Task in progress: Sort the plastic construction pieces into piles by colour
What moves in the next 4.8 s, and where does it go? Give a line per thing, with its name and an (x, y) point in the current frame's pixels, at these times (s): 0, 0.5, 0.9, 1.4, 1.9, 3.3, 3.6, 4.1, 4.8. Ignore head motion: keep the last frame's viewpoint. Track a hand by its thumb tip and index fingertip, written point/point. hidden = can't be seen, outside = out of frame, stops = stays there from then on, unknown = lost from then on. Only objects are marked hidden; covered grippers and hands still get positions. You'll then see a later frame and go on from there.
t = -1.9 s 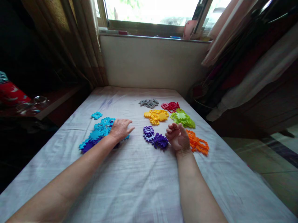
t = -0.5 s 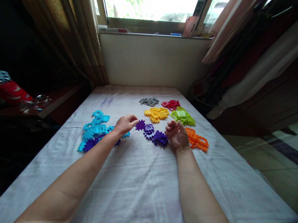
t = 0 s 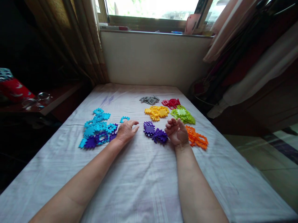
purple solid square tile: (113, 138) (113, 138) (113, 138) (113, 138) (113, 138) (117, 140) (144, 129) (151, 128) (151, 128)
purple open frame tile: (102, 138) (102, 138) (102, 138) (102, 138) (102, 138) (102, 138) (102, 138) (102, 138) (116, 132)
left hand: (138, 126)/(139, 124) (109, 126)/(110, 122) (115, 130)/(113, 130) (116, 130)/(116, 131) (115, 130)/(116, 125) (118, 145)/(117, 136) (144, 135)/(142, 125) (139, 133)/(138, 124) (117, 136)/(117, 128)

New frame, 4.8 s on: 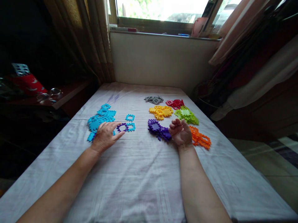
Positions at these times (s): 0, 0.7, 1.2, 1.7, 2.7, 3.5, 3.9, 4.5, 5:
purple open frame tile: (122, 128) (150, 137) (150, 137) hidden hidden hidden hidden hidden hidden
purple solid square tile: (99, 137) (99, 137) (101, 133) (148, 133) hidden hidden hidden hidden hidden
pile of purple tiles: (159, 130) (159, 130) (159, 130) (159, 130) (144, 125) (131, 103) (131, 100) stops
blue solid square tile: (91, 138) (91, 138) (91, 138) (91, 138) (91, 138) (91, 138) (91, 138) (91, 138) (97, 142)
left hand: (123, 132)/(122, 124) (137, 138)/(134, 129) (107, 136)/(104, 128) (152, 139)/(148, 125) (110, 125)/(109, 118) (89, 121)/(91, 120) (89, 121)/(92, 120) (93, 121)/(94, 119) (105, 125)/(106, 119)
right hand: (180, 118)/(178, 120) (181, 118)/(179, 120) (180, 120)/(178, 121) (182, 119)/(178, 120) (140, 133)/(145, 120) (128, 107)/(133, 101) (128, 103)/(132, 97) (98, 110)/(100, 104) (116, 117)/(113, 115)

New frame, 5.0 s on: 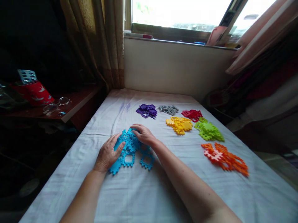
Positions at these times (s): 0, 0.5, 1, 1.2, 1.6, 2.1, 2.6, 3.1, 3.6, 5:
blue open frame tile: (147, 160) (149, 167) (151, 168) (167, 145) (170, 144) (171, 146) (171, 146) (171, 146) (171, 146) hidden
blue solid square tile: (115, 166) (123, 170) (123, 170) (123, 170) (123, 170) (123, 170) (123, 170) (123, 170) (120, 163) (173, 142)
blue solid square tile: (112, 141) (112, 141) (112, 141) (112, 141) (128, 149) (141, 148) (167, 144) (174, 143) (174, 143) hidden
left hand: (122, 143)/(121, 134) (127, 144)/(125, 137) (124, 143)/(123, 138) (131, 158)/(128, 141) (131, 156)/(128, 142) (138, 151)/(135, 144) (137, 151)/(134, 144) (123, 165)/(123, 154) (123, 163)/(122, 156) (124, 152)/(119, 144)
right hand: (133, 131)/(129, 128) (147, 166)/(150, 157) (151, 175)/(151, 164) (166, 150)/(167, 145) (169, 147)/(171, 143) (159, 153)/(156, 148) (172, 143)/(170, 138) (181, 140)/(179, 137) stops

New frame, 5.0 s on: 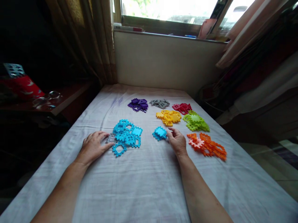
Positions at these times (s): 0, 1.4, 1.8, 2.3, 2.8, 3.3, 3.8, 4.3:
grey plastic tile: (111, 139) (160, 101) hidden hidden hidden hidden hidden hidden
blue solid square tile: (136, 131) (136, 131) (136, 131) (136, 133) (160, 130) stops
blue four-pane window tile: (130, 139) (130, 139) (130, 139) (130, 139) (130, 139) (130, 139) (142, 129) (150, 130)
left hand: (113, 142)/(109, 136) (114, 133)/(113, 129) (114, 133)/(114, 129) (114, 134)/(114, 129) (115, 134)/(116, 131) stops
right hand: (167, 130)/(167, 129) (162, 99)/(162, 101) (139, 129)/(138, 125) (142, 131)/(137, 129) (163, 125)/(161, 125) (136, 138)/(134, 130) (142, 135)/(141, 126) (148, 134)/(147, 128)

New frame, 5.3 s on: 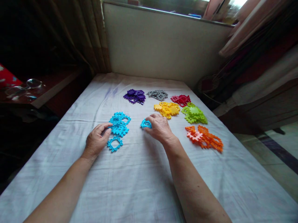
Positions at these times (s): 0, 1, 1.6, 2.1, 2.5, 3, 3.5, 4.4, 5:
blue open frame tile: (115, 144) (115, 143) (146, 122) hidden hidden hidden hidden hidden hidden
blue patterned tile: (121, 129) (121, 129) (121, 129) (121, 129) (124, 132) (147, 122) stops
blue gear-shaped tile: hidden hidden hidden hidden hidden (123, 132) (126, 136) (159, 123) (158, 124)
left hand: (110, 130)/(112, 126) (101, 127)/(102, 123) (105, 129)/(107, 125) (119, 138)/(122, 133) (119, 139)/(122, 132) (120, 140)/(122, 135) (123, 142)/(126, 133) (113, 127)/(109, 117) (115, 124)/(112, 118)
right hand: (145, 127)/(145, 122) (120, 147)/(120, 143) (149, 125)/(149, 122) (132, 132)/(130, 127) (128, 137)/(128, 133) (150, 126)/(150, 122) (130, 142)/(127, 135) (160, 125)/(158, 116) (165, 116)/(162, 117)

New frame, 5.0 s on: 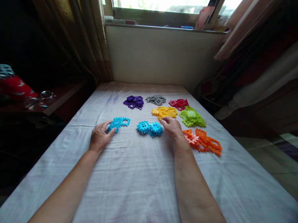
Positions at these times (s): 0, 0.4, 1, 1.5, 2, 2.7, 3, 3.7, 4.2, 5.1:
blue toothed square tile: (113, 125) (142, 124) (145, 125) (145, 125) hidden hidden hidden hidden hidden hidden
blue open frame tile: (125, 122) (125, 122) (125, 122) (126, 120) (145, 124) hidden hidden hidden hidden hidden
blue cut-out square tile: hidden (118, 121) (118, 121) (118, 121) (118, 121) (121, 120) (142, 120) (147, 124) (147, 124) hidden
blue window tile: hidden (113, 129) (113, 129) (113, 129) (113, 129) (113, 129) (113, 129) (112, 130) (136, 122) (147, 123)
left hand: (114, 128)/(111, 122) (140, 128)/(137, 120) (130, 123)/(129, 118) (128, 123)/(125, 116) (148, 127)/(145, 118) (124, 122)/(118, 118) (142, 124)/(140, 113) (113, 135)/(111, 126) (134, 127)/(133, 117) (130, 137)/(131, 134)

